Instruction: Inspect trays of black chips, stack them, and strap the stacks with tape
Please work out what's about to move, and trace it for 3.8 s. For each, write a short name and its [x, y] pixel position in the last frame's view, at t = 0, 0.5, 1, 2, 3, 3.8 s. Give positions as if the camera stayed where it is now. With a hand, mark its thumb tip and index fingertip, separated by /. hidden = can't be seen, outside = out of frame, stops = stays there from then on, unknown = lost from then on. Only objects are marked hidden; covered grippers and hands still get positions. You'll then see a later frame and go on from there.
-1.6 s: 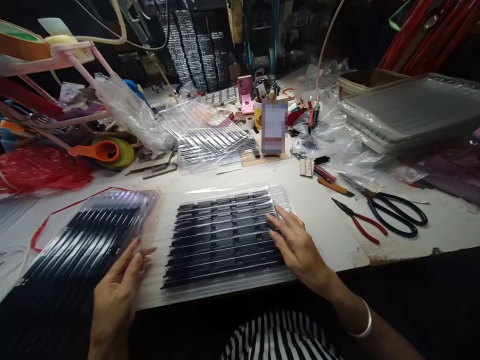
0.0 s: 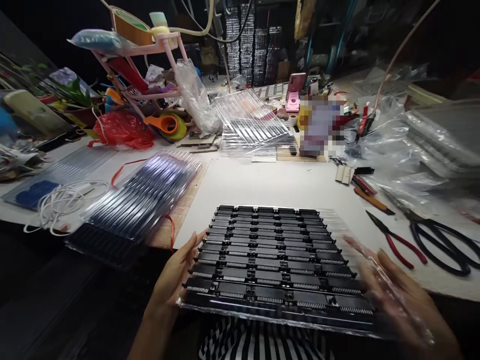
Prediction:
clear plastic tray of black chips: [277, 262] [284, 229] [274, 233] [273, 231] [275, 223] [272, 222]
left hand: [204, 235]/[212, 229] [218, 208]/[232, 206] [218, 214]/[218, 201] [220, 213]/[224, 197] [220, 220]/[219, 202] [221, 217]/[224, 199]
right hand: [374, 259]/[354, 243] [406, 212]/[360, 181] unknown

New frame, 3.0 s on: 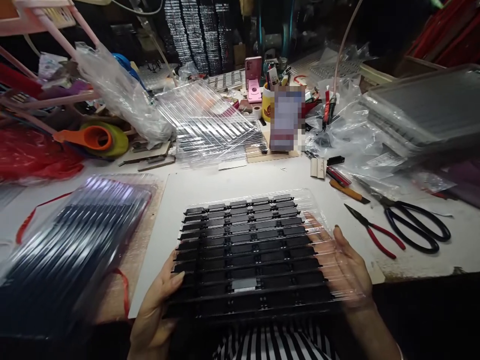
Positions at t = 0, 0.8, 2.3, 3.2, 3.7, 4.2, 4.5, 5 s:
clear plastic tray of black chips: [255, 254] [246, 254] [252, 235] [243, 235] [237, 234] [239, 230] [241, 226] [241, 222]
left hand: [184, 271]/[181, 239] [182, 269]/[186, 236] [182, 269]/[180, 241] [180, 270]/[178, 239] [177, 270]/[173, 242] [180, 269]/[177, 239] [179, 267]/[174, 240] [159, 260]/[166, 238]
right hand: [329, 225]/[304, 211] [332, 230]/[307, 222] [332, 225]/[300, 218] [328, 226]/[300, 219] [331, 232]/[305, 219] [325, 230]/[302, 220] [325, 227]/[302, 218] [319, 234]/[295, 221]

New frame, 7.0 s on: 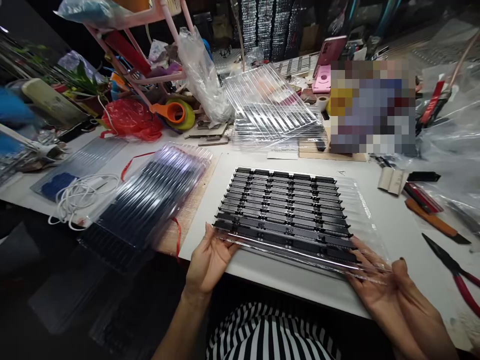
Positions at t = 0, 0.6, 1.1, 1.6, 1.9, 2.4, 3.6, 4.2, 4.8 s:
clear plastic tray of black chips: [291, 213] [293, 210] [295, 209] [296, 221] [301, 219] stops
red-handled needle-nose pliers: [457, 274] [457, 274] [457, 274] [457, 274] [461, 273] outside [306, 302] stops
single black chip: hidden hidden hidden hidden [316, 236] [315, 236] [284, 247] stops
right hand: [390, 253]/[356, 239] [392, 252]/[358, 236] [398, 255]/[367, 237] [407, 263]/[382, 254] [462, 282]/[469, 274] outside [313, 305]/[301, 346] [318, 303]/[308, 343] [318, 303]/[311, 339]

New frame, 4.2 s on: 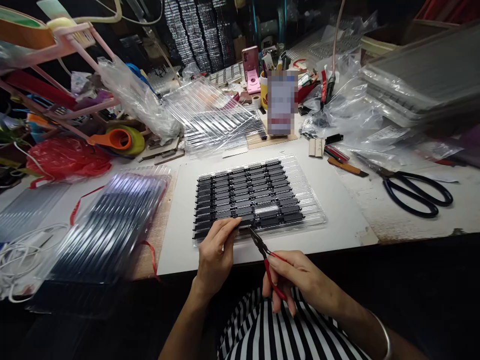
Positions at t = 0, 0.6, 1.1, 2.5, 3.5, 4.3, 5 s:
clear plastic tray of black chips: [252, 198] [252, 198] [252, 198] [252, 198] [247, 198] [240, 204] [245, 194]
red-handled needle-nose pliers: [269, 259] [269, 258] [268, 257] hidden [372, 198] stops
single black chip: [241, 224] [242, 224] [242, 224] [259, 207] [264, 206] hidden hidden
left hand: [234, 232]/[243, 219] [235, 232]/[245, 219] [235, 232]/[244, 219] [248, 218]/[255, 208] [179, 241]/[183, 227] [180, 249]/[186, 235] [188, 233]/[193, 224]

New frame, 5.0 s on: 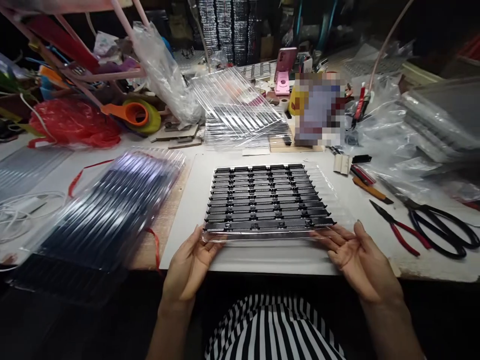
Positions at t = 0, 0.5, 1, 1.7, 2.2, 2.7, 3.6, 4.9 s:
clear plastic tray of black chips: [270, 199] [268, 198] [269, 197] [270, 197] [260, 210] [249, 228] [258, 216] [260, 219]
left hand: [202, 229]/[210, 220] [200, 229]/[208, 216] [195, 225]/[203, 220] [195, 219]/[202, 221] [180, 228]/[186, 216] [224, 273]/[207, 243] [202, 198]/[193, 177] [114, 257]/[118, 245]
right hand: [350, 224]/[333, 225] [354, 221]/[333, 219] [355, 223]/[334, 227] [354, 225]/[336, 221] [319, 266]/[307, 270] [317, 218]/[309, 211] [361, 243]/[339, 233] [335, 231]/[326, 218]

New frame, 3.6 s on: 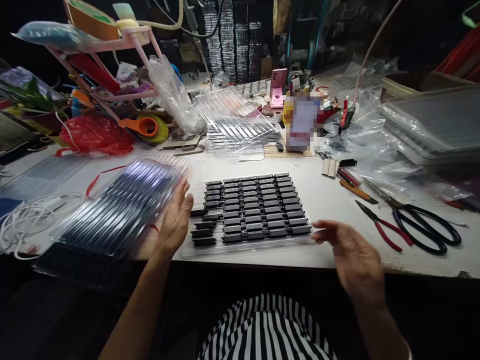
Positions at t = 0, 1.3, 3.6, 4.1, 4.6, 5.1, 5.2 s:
clear plastic tray of black chips: [247, 211] [249, 214] [248, 218] [254, 253] [251, 241] [255, 219] [256, 221]
clear ribbed plastic cover tray: [124, 205] [124, 205] [247, 214] [254, 249] [252, 231] [254, 224] [256, 225]
left hand: [198, 194]/[192, 177] [123, 244]/[126, 235] [199, 221]/[197, 206] [174, 255]/[191, 235] unknown
right hand: [333, 231]/[315, 223] [314, 224]/[311, 215] [300, 203]/[296, 190] [333, 244]/[305, 222] [344, 230]/[327, 217] [306, 204]/[307, 201] [310, 213]/[311, 205]

